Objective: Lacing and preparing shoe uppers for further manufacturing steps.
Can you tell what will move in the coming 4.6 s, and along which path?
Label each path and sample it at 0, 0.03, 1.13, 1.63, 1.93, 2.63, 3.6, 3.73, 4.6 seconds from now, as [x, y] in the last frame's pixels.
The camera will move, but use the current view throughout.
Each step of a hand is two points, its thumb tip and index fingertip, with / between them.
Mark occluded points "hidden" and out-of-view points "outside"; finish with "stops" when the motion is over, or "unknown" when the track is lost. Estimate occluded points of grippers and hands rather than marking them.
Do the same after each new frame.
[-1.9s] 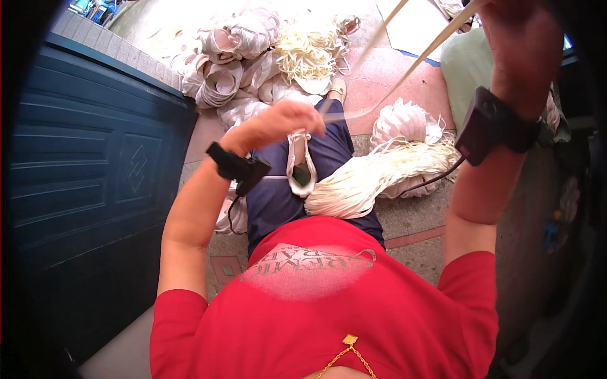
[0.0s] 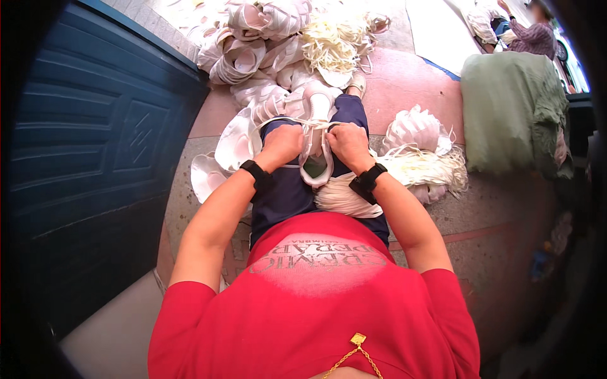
flat cream shoelace: [315, 124] [316, 124] [346, 124] [347, 111] [402, 111] [375, 118] [338, 140] [357, 141] [330, 144]
left hand: [304, 137]/[300, 139] [306, 136]/[301, 138] [338, 123]/[341, 107] [339, 108]/[339, 97] [350, 135]/[349, 120] [311, 105]/[313, 100] [331, 122]/[331, 121] [333, 131]/[332, 130] [326, 127]/[323, 121]
right hand: [328, 136]/[335, 137] [328, 136]/[334, 138] [328, 137]/[330, 134] [332, 141]/[329, 134] [509, 83]/[517, 74] [494, 75]/[479, 71] [347, 147]/[348, 147] [342, 161]/[346, 161] [333, 153]/[340, 157]

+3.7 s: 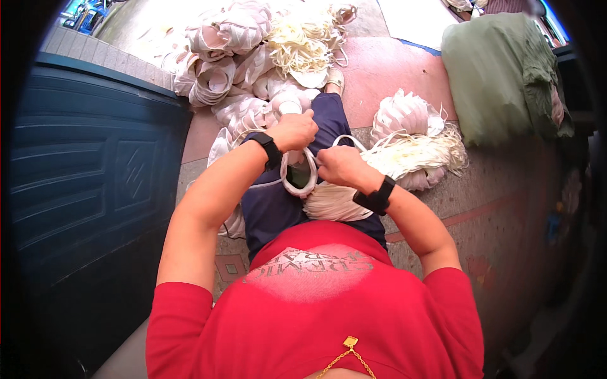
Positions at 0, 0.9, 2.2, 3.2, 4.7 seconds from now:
flat cream shoelace: [336, 142] [308, 152] [316, 155] [294, 137] [289, 140]
left hand: [310, 137]/[309, 136] [301, 134]/[298, 129] [316, 120]/[311, 118] [263, 143]/[263, 140] [261, 119]/[264, 128]
right hand: [323, 166]/[328, 165] [311, 161]/[321, 163] [333, 175]/[342, 174] [313, 126]/[314, 130] [348, 128]/[338, 125]

